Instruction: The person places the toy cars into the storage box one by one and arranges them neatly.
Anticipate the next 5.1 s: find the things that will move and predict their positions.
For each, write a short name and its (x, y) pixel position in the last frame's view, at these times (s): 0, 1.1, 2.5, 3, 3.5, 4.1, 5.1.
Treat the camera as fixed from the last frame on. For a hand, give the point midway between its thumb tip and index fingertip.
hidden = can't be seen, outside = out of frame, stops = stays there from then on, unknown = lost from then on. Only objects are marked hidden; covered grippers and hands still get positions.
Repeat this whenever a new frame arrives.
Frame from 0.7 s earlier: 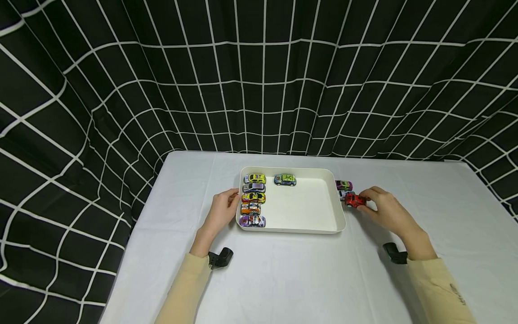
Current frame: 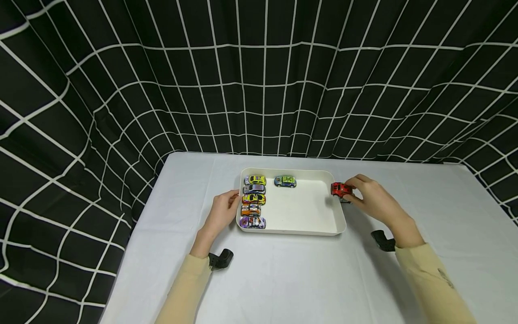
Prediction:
red toy car: (342, 189) (308, 189) (286, 190) stops
right hand: (350, 193) (317, 192) (293, 193) (292, 193) (293, 193) (298, 187) (345, 190)

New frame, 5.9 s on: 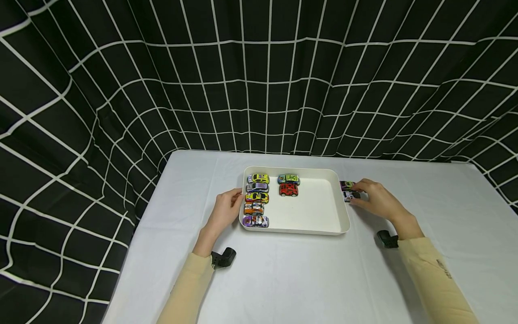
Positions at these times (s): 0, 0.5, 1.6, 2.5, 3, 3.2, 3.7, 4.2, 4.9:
silver-white toy car: (351, 195) (352, 195) (354, 196) (350, 187) (333, 187) (324, 187) (308, 192) (297, 198) (291, 200)
right hand: (357, 196) (357, 197) (363, 198) (362, 190) (344, 190) (336, 190) (319, 195) (309, 201) (303, 203)

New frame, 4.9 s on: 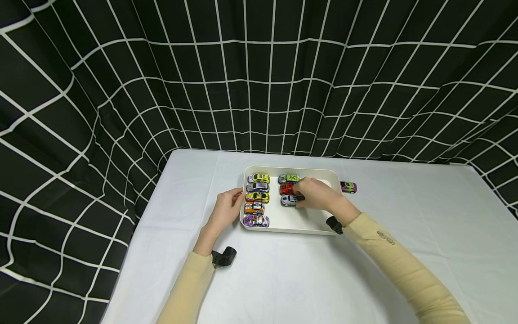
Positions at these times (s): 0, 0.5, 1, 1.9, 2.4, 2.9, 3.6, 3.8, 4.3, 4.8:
right hand: (303, 203) (303, 204) (301, 204) (308, 195) (334, 189) (354, 189) stops

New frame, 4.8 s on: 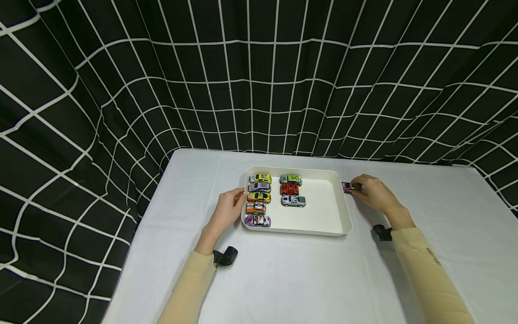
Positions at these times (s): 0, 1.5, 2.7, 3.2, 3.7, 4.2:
purple and green toy car: (350, 187) (345, 190) (310, 206) (300, 210) (296, 211) hidden
right hand: (358, 189) (355, 193) (320, 209) (310, 212) (305, 215) unknown

